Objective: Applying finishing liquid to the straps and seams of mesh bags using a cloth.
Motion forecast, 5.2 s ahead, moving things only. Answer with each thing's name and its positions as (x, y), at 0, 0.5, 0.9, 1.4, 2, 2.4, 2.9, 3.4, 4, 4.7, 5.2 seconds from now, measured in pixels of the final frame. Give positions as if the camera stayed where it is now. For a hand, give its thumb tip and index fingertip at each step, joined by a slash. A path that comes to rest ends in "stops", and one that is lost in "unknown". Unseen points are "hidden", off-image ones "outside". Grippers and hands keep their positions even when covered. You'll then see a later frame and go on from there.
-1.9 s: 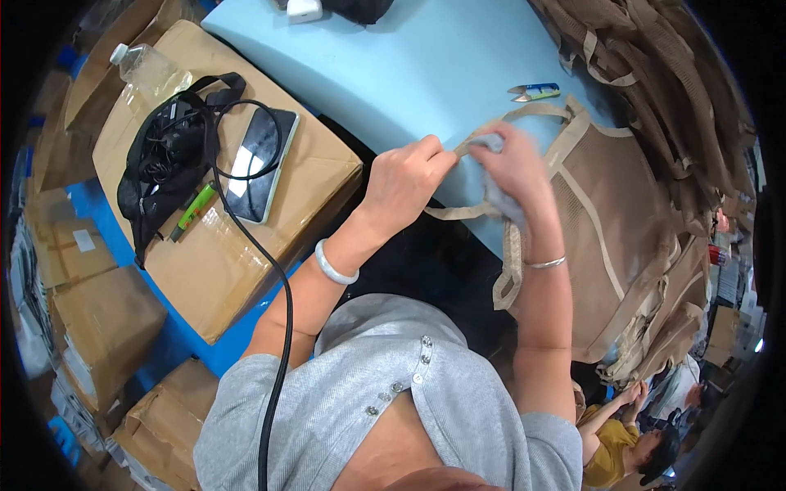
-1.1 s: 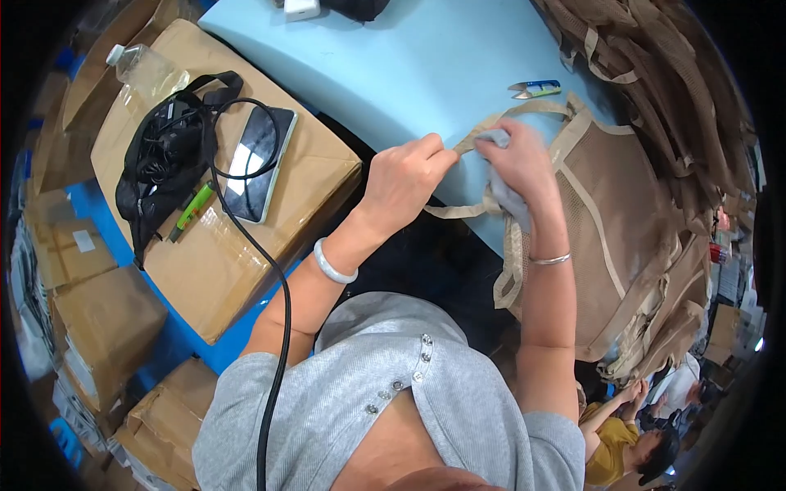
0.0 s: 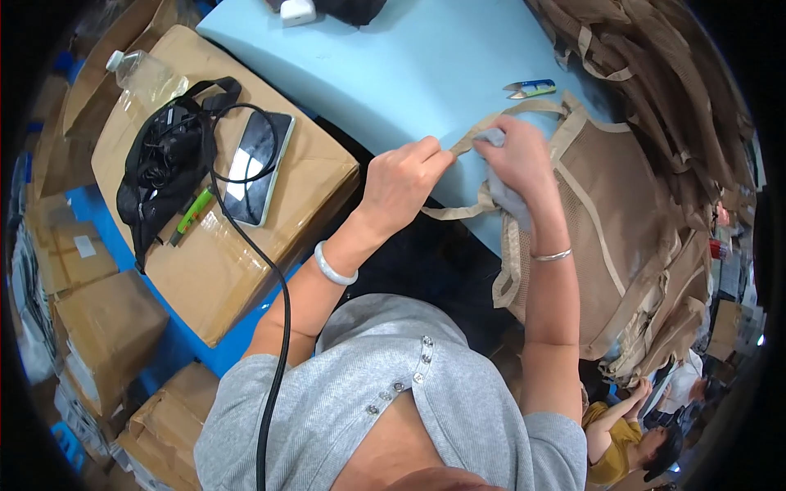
gray cloth: (504, 191) (506, 196) (493, 198) (492, 197) (507, 195) (484, 151) (495, 155) (474, 173) (499, 145) (516, 196) (497, 204)
right hand: (476, 141)/(483, 130) (481, 145)/(491, 142) (466, 152)/(474, 138) (463, 151)/(470, 135) (483, 146)/(489, 139) (460, 100)/(471, 85) (474, 108)/(477, 101) (455, 136)/(455, 130) (485, 82)/(478, 76) (513, 146)/(512, 140) (477, 145)/(483, 138)

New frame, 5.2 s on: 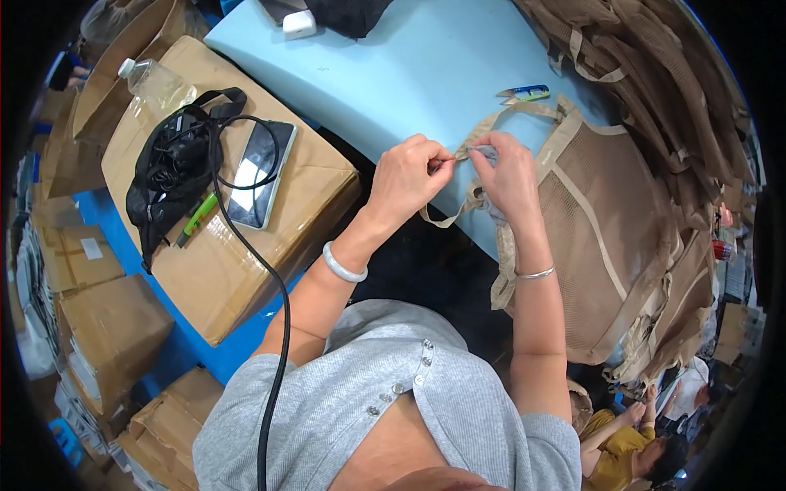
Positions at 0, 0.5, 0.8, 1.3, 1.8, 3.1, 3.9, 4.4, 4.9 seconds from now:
gray cloth: (494, 209) (490, 212) (498, 207) (497, 207) (478, 142) hidden (481, 208) (484, 200) (489, 205)
brown mesh bag with beige straps: (581, 237) (580, 236) (582, 234) (582, 234) (563, 227) (526, 219) (576, 245) (585, 240) (584, 240)
left hand: (448, 163)/(444, 160) (447, 164)/(440, 163) (447, 164)/(440, 163) (442, 164)/(435, 162) (400, 130)/(394, 130) (375, 98)/(367, 96) (436, 152)/(428, 149) (441, 154)/(434, 153) (441, 157)/(435, 155)
right hand: (473, 151)/(478, 144) (470, 155)/(476, 149) (475, 153)/(480, 147) (471, 150)/(477, 142) (433, 130)/(432, 126) (408, 119)/(412, 110) (465, 151)/(466, 143) (471, 144)/(474, 137) (463, 151)/(469, 143)

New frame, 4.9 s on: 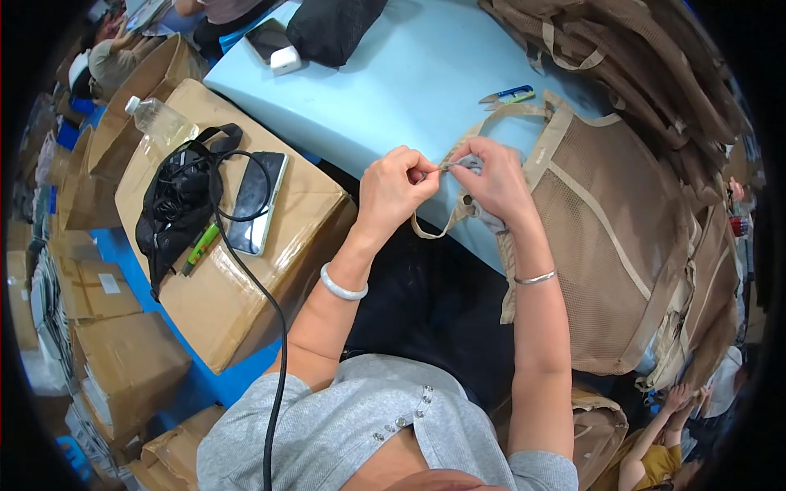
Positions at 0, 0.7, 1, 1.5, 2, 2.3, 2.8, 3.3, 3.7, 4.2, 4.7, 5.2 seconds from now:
gray cloth: (489, 217) (487, 210) (490, 211) (490, 214) (506, 214) (508, 211) (510, 198) (513, 202) (499, 208) (492, 212) stops
left hand: (433, 173)/(428, 172) (435, 175)/(428, 174) (436, 173)/(429, 173) (436, 176)/(428, 173) (452, 174)/(448, 175) (454, 182)/(450, 181) (453, 170)/(451, 170) (456, 175)/(452, 175) (445, 175)/(439, 175) (437, 178)/(432, 177) stops
right hand: (455, 165)/(461, 157) (458, 161)/(462, 152) (457, 162)/(460, 154) (458, 164)/(460, 155) (473, 167)/(477, 161) (478, 171)/(482, 165) (480, 158)/(486, 154) (480, 157)/(487, 151) (468, 164)/(471, 156) (461, 160)/(466, 153) stops

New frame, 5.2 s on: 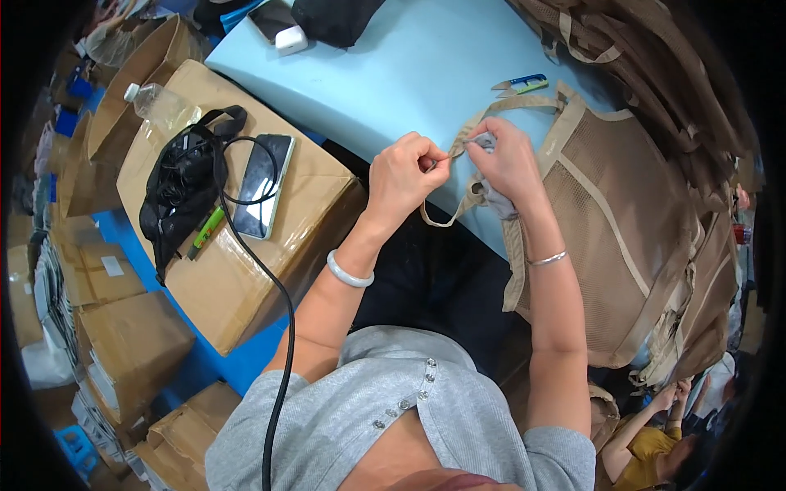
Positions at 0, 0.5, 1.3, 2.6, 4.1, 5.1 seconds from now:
gray cloth: (497, 199) (495, 199) (497, 203) (499, 203) (566, 219) (595, 455)
brown mesh bag with beige straps: (602, 231) (603, 228) (599, 228) (603, 231) (571, 266) (573, 249)
left hand: (443, 161)/(436, 159) (438, 160)/(432, 158) (444, 171)/(441, 165) (443, 162)/(434, 166) (451, 151)/(441, 145) (440, 118)/(428, 109)
right hand: (468, 147)/(470, 140) (467, 144)/(471, 135) (465, 148)/(467, 142) (466, 150)/(471, 142) (552, 155)/(548, 133) (635, 458)/(651, 433)

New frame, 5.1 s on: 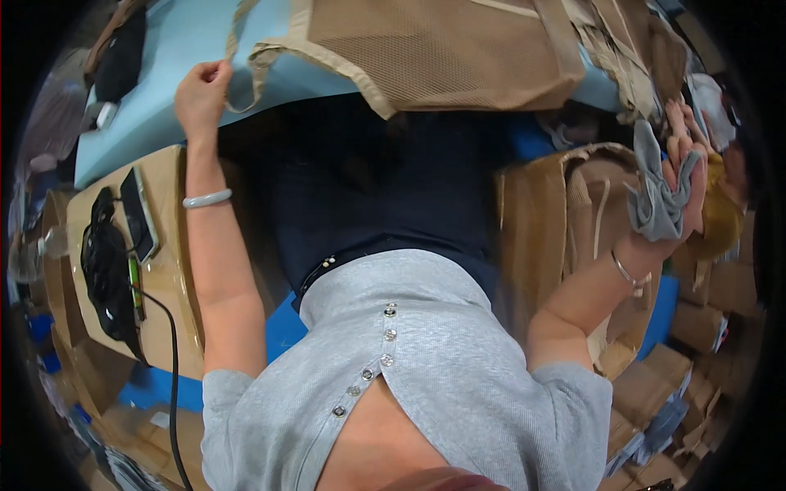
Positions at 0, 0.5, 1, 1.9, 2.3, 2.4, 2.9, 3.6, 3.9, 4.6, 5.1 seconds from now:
gray cloth: (657, 196) (636, 107) (569, 71) (560, 69) (561, 71) (562, 72) (563, 74) (562, 76) (562, 79) (562, 81) (555, 79)
brown mesh bag with beige straps: (436, 49) (415, 13) (420, 13) (415, 12) stops
left hand: (226, 62)/(219, 66) (246, 66)/(246, 72) stops
right hand: (699, 158)/(686, 119) (641, 48)/(625, 36) (576, 14)/(570, 18) (554, 21)/(546, 12) (555, 30)/(548, 17) (557, 31)/(548, 18) (565, 36)/(556, 25) (569, 27)/(561, 20) (565, 16)/(557, 12) (572, 19)/(565, 18) (561, 22)/(556, 24)

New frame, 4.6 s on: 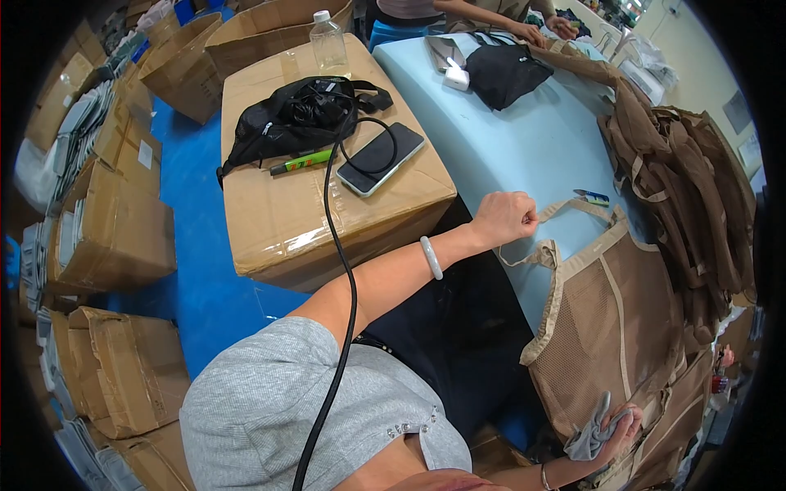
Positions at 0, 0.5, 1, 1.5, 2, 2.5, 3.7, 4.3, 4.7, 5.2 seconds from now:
gray cloth: (592, 433) (591, 432) (592, 433) (590, 432) (607, 405) (598, 297) (558, 245) (553, 243) (557, 252) (560, 266)
left hand: (531, 219)/(524, 219) (531, 219)/(524, 219) (531, 219)/(525, 218) (527, 219)/(522, 217) (524, 219)/(517, 219) (527, 213)/(520, 212) (515, 197)/(508, 191) (384, 322)/(388, 312) (317, 266)/(319, 260) (316, 190)/(325, 178)
right hand: (640, 414)/(639, 409) (633, 413)/(630, 410) (628, 413)/(623, 412) (625, 411)/(625, 412) (638, 375)/(638, 375) (599, 249)/(598, 251) (549, 198)/(553, 195) (546, 193)/(551, 190) (552, 200)/(555, 199) (553, 217)/(556, 217)

